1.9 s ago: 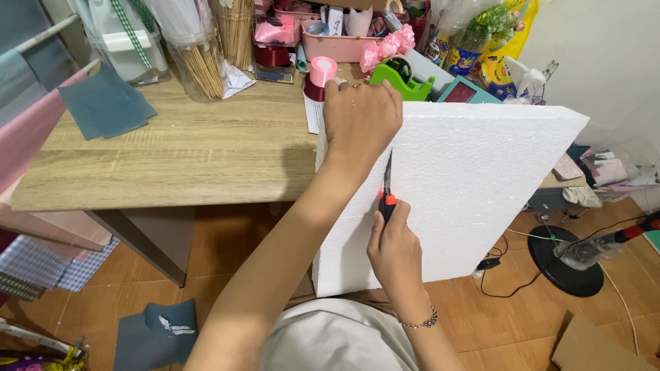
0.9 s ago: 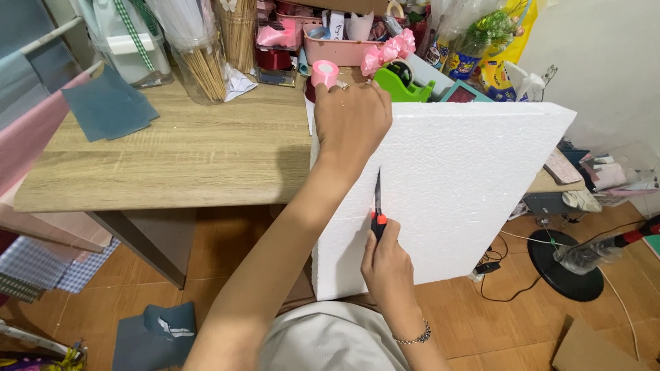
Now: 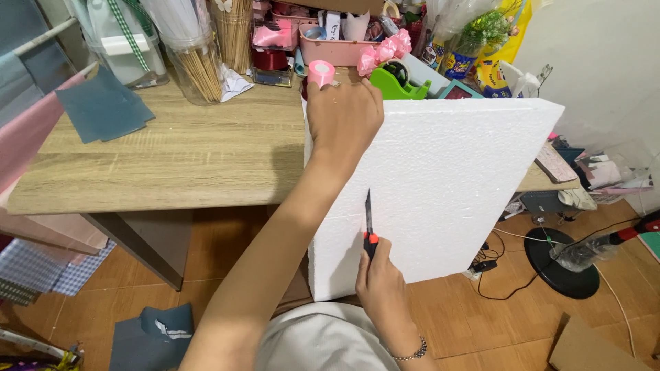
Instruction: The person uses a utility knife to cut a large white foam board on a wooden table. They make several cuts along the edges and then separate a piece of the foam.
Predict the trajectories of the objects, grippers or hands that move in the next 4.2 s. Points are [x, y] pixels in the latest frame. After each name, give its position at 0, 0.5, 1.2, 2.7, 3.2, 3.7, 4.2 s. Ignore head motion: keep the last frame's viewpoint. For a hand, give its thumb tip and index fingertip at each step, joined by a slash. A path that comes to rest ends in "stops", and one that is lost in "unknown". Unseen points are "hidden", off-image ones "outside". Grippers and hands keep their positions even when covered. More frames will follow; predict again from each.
black and red utility knife: [371, 246] [372, 257] [401, 289] [391, 149] [389, 168] [388, 185] [382, 206]
left hand: [367, 79]/[356, 121] [361, 79]/[352, 122] [356, 76]/[346, 112] [368, 85]/[359, 107] [373, 89]/[365, 109] [376, 92]/[370, 112] [374, 93]/[369, 115]
right hand: [366, 255]/[371, 252] [366, 266]/[372, 265] [395, 299]/[392, 291] [387, 159]/[391, 157] [387, 179]/[390, 179] [383, 194]/[388, 195] [378, 213]/[382, 214]

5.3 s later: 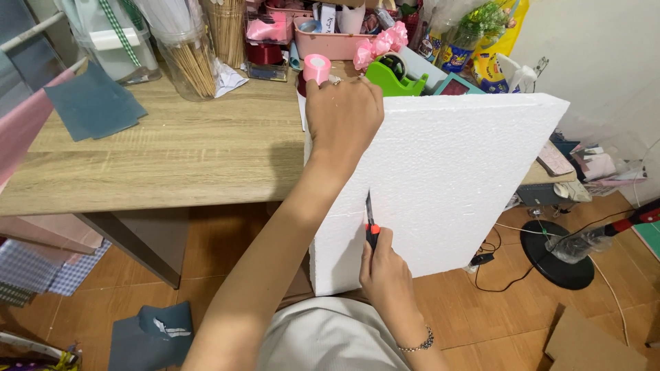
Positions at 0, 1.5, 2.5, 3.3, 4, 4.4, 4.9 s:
white foam board: [422, 189] [422, 191] [437, 183] [436, 186] stops
black and red utility knife: [373, 238] [397, 272] [402, 147] [397, 144] [390, 145] stops
left hand: [363, 76]/[356, 117] [366, 69]/[358, 110] [374, 77]/[368, 98] [375, 78]/[368, 100] [370, 78]/[362, 98] stops
right hand: [368, 245]/[374, 245] [392, 281]/[400, 283] [395, 153]/[401, 151] [393, 153]/[397, 153] [388, 154]/[392, 154] stops

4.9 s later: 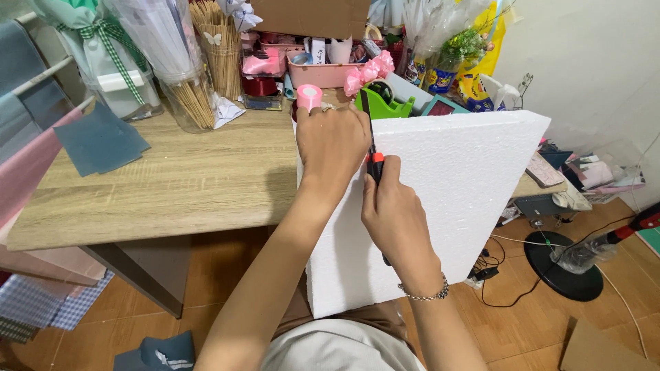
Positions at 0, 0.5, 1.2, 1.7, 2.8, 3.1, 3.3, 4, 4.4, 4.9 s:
white foam board: [417, 206] [416, 208] [415, 210] [411, 211] [411, 219] [412, 217] [408, 215] [410, 215] [409, 211] [405, 209]
black and red utility knife: [375, 170] [379, 187] [376, 193] [372, 205] [370, 238] [370, 246] [367, 256] [374, 267] [399, 299] [405, 205]
left hand: [353, 110]/[346, 128] [359, 112]/[352, 132] [358, 113]/[352, 132] [355, 116]/[349, 134] [353, 108]/[345, 144] [354, 107]/[348, 144] [349, 106]/[344, 142] [357, 107]/[351, 142] [360, 96]/[351, 141] [341, 99]/[337, 135]
right hand: [373, 178]/[377, 178] [376, 198]/[379, 197] [373, 202]/[377, 202] [366, 214]/[372, 215] [365, 248]/[370, 245] [365, 256]/[369, 254] [362, 265]/[368, 264] [368, 276]/[376, 280] [392, 308]/[398, 306] [396, 210]/[399, 210]

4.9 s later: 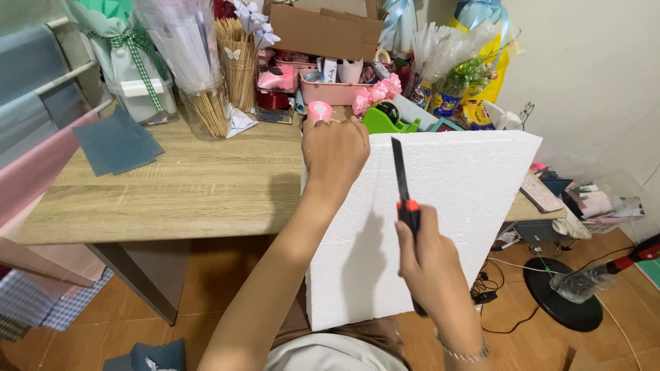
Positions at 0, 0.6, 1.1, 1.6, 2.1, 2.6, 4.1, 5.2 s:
white foam board: [409, 225] [416, 222] [430, 243] [416, 224] [424, 236] [426, 239] [416, 226] [414, 220]
black and red utility knife: [410, 220] [392, 188] [447, 231] [460, 212] [477, 241] [484, 256] [455, 208] [476, 214]
left hand: [353, 117]/[348, 150] [357, 124]/[352, 144] [352, 206]/[338, 172] [390, 201]/[362, 160] [399, 221]/[375, 175] [399, 237]/[373, 187] [392, 216]/[376, 174] [396, 190]/[366, 158]
right hand: [402, 225]/[405, 225] [387, 192]/[394, 192] [439, 236]/[436, 233] [459, 227]/[454, 196] [471, 237]/[465, 235] [480, 253]/[469, 254] [451, 197]/[428, 190] [452, 200]/[459, 201]

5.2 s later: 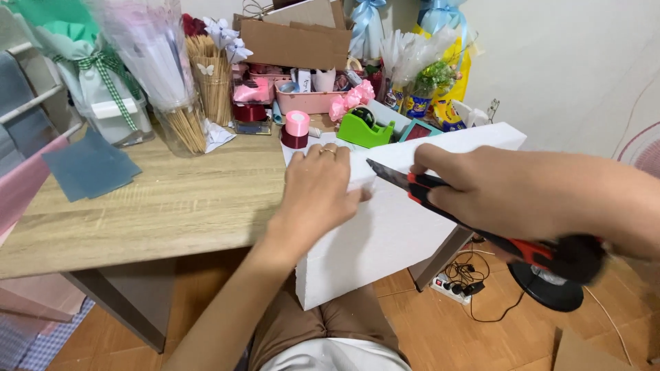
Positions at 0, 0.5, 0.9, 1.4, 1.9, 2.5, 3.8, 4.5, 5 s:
white foam board: [392, 214] [389, 214] [387, 209] [381, 202] [382, 200] [388, 200] [398, 206] [390, 201] [397, 204]
black and red utility knife: [443, 200] [420, 212] [393, 209] [363, 210] [354, 216] [363, 212] [368, 217] [355, 200] [367, 220]
left hand: [372, 188]/[342, 159] [359, 195]/[334, 163] [352, 189]/[326, 156] [339, 179]/[313, 149] [334, 178]/[316, 145] [340, 183]/[320, 151] [351, 186]/[332, 154] [342, 176]/[320, 147] [350, 180]/[330, 150]
right hand: [420, 189]/[428, 190] [411, 211]/[429, 216] [397, 214]/[400, 219] [365, 228]/[360, 196] [345, 227]/[357, 203] [357, 223]/[362, 211] [363, 229]/[370, 219] [351, 213]/[358, 209] [361, 231]/[369, 220]

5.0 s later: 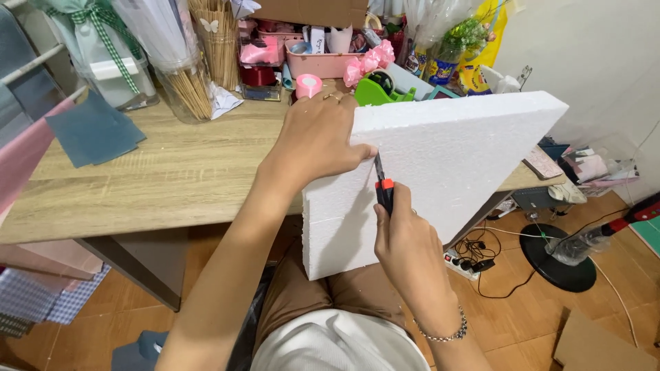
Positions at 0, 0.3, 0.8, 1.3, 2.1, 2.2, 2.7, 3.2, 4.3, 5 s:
white foam board: [420, 180] [409, 175] [415, 174] [408, 174] [400, 167] stops
black and red utility knife: [386, 197] [375, 188] [374, 175] [379, 202] [363, 181] [363, 179] [368, 202] [365, 193] [365, 213] [367, 215]
left hand: [369, 153]/[348, 118] [357, 148]/[336, 112] [361, 145]/[340, 110] [362, 143]/[338, 111] [373, 122]/[308, 117] [383, 110]/[315, 113] [393, 118]/[346, 95] [396, 120]/[344, 104] [387, 115]/[328, 114] [394, 116]/[341, 105]
right hand: [379, 209]/[388, 197] [370, 203]/[376, 194] [372, 188]/[378, 185] [373, 217]/[380, 205] [359, 197]/[372, 196] [358, 194]/[371, 193] [364, 217]/[375, 215] [361, 207]/[373, 209] [361, 228]/[371, 225] [362, 229]/[373, 230]

